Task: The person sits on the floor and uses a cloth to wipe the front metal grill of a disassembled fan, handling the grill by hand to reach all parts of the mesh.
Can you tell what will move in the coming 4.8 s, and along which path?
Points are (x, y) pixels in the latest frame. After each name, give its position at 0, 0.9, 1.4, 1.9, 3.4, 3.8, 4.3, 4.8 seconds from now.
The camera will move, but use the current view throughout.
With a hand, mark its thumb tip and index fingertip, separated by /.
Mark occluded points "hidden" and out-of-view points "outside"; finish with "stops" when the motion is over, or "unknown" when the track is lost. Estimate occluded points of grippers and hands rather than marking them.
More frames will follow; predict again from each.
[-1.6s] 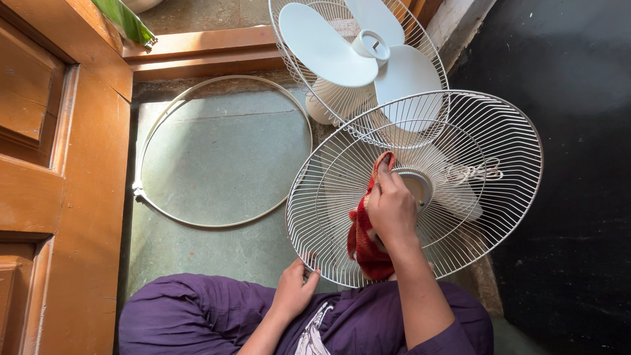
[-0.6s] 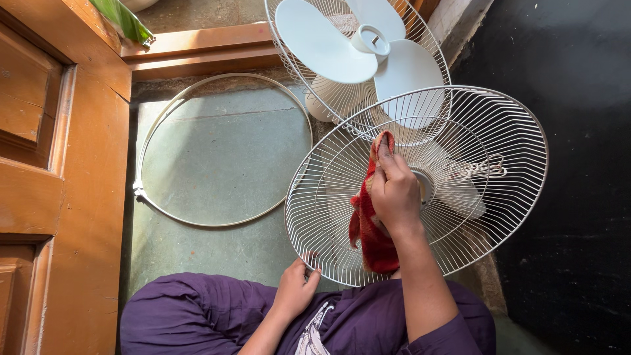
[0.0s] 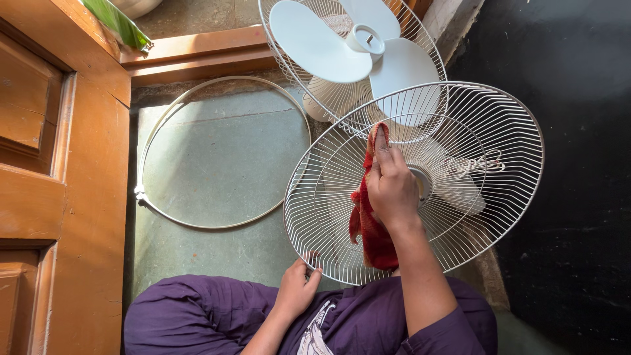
red patterned cloth: (370, 211) (369, 211) (370, 212) (373, 220) (367, 238) (364, 231) (363, 224) (363, 220)
white wire front fan grill: (413, 183) (415, 184) (413, 184) (413, 186) (402, 193) stops
left hand: (318, 269)/(316, 254) (319, 269)/(316, 254) (317, 269)/(316, 255) (319, 269)/(315, 255) (290, 256)/(283, 225) stops
right hand: (376, 160)/(377, 133) (380, 159)/(388, 126) (383, 166)/(386, 133) (386, 176)/(386, 156) (370, 203)/(378, 169) (362, 191)/(371, 156) (365, 178)/(366, 142) (364, 172)/(369, 136)

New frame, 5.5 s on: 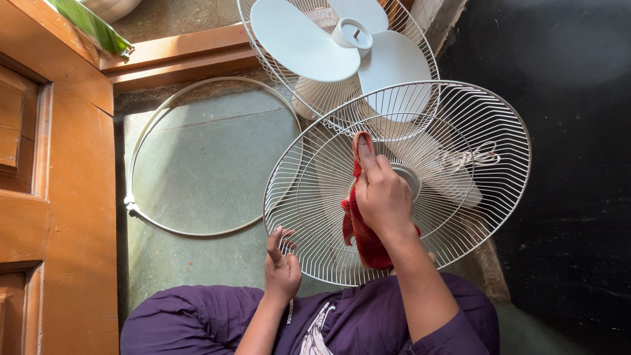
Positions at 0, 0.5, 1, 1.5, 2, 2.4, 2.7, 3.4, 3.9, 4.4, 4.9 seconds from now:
red patterned cloth: (361, 217) (363, 222) (365, 227) (366, 228) (367, 229) (366, 228) (366, 227) (363, 218) (361, 212) (361, 208) (363, 207)
right hand: (365, 174)/(362, 145) (371, 184)/(366, 155) (374, 189)/(369, 163) (377, 190)/(371, 166) (379, 191)/(378, 166) (379, 191)/(381, 164) (380, 189)/(381, 160) (368, 177)/(373, 148) (363, 167)/(368, 143) (363, 160)/(365, 141) (366, 152)/(365, 151)

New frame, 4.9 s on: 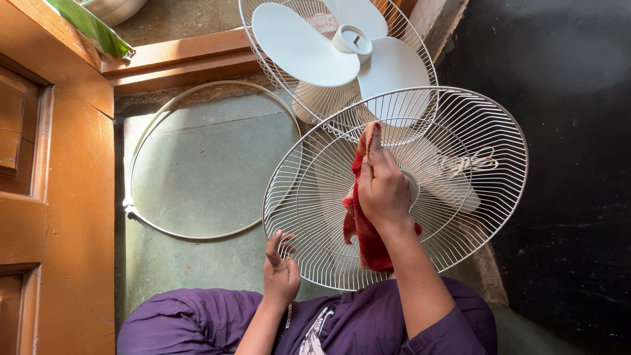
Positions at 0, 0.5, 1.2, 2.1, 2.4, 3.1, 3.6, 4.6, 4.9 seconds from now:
red patterned cloth: (363, 213) (369, 219) (372, 228) (375, 234) (374, 234) (370, 228) (369, 219) (369, 210) (370, 210)
right hand: (366, 159)/(366, 157) (374, 171)/(372, 163) (379, 186)/(376, 166) (384, 195)/(381, 179) (383, 196)/(382, 176) (378, 190)/(378, 163) (377, 176)/(376, 152) (378, 161)/(375, 156) (379, 158)/(377, 154)

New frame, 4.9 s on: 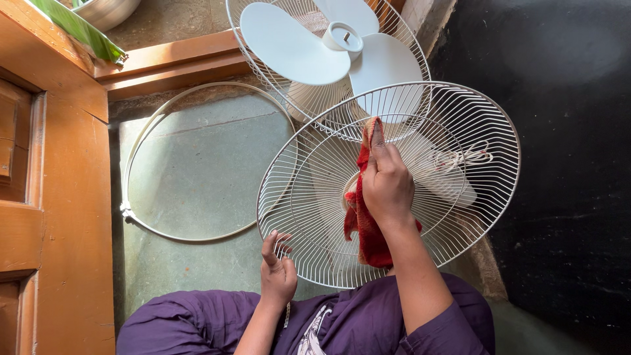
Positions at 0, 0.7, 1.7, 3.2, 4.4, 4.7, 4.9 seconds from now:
red patterned cloth: (365, 208) (368, 217) (370, 227) (370, 225) (372, 207) stops
right hand: (372, 155)/(370, 151) (379, 172)/(375, 158) (382, 185)/(375, 165) (381, 186)/(377, 158) (383, 154)/(378, 141) (391, 157)/(387, 149) (393, 158)/(390, 146)

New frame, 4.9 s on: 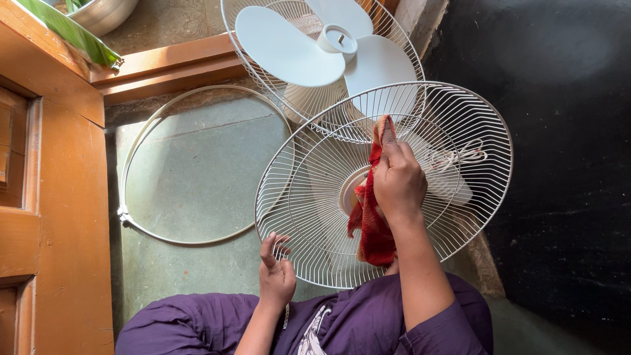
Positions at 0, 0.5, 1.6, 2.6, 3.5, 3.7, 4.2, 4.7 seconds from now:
red patterned cloth: (371, 206) (370, 212) (372, 227) (371, 225) (371, 214) (371, 213) (373, 209) (373, 207)
right hand: (387, 157)/(383, 146) (385, 164)/(380, 150) (389, 182)/(380, 168) (388, 188)/(382, 163) (386, 169)/(383, 154) (387, 168)/(384, 151) (386, 162)/(387, 139) (385, 159)/(391, 132)

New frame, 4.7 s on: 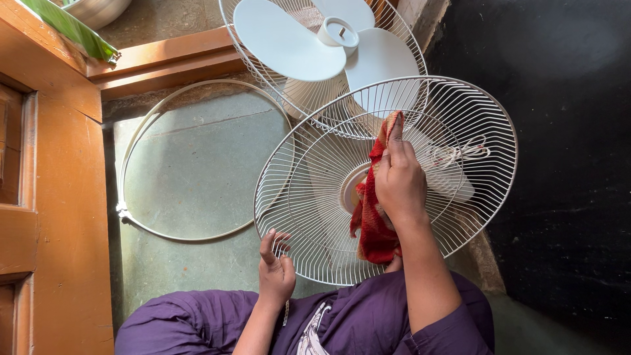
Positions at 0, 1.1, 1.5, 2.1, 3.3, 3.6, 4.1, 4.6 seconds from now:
red patterned cloth: (374, 202) (377, 202) (378, 203) (376, 208) (373, 214) stops
right hand: (387, 153)/(393, 125) (395, 152)/(397, 125) (395, 158)/(398, 124) (395, 163)/(390, 142) (390, 170)/(385, 152) (388, 172)/(383, 153) stops

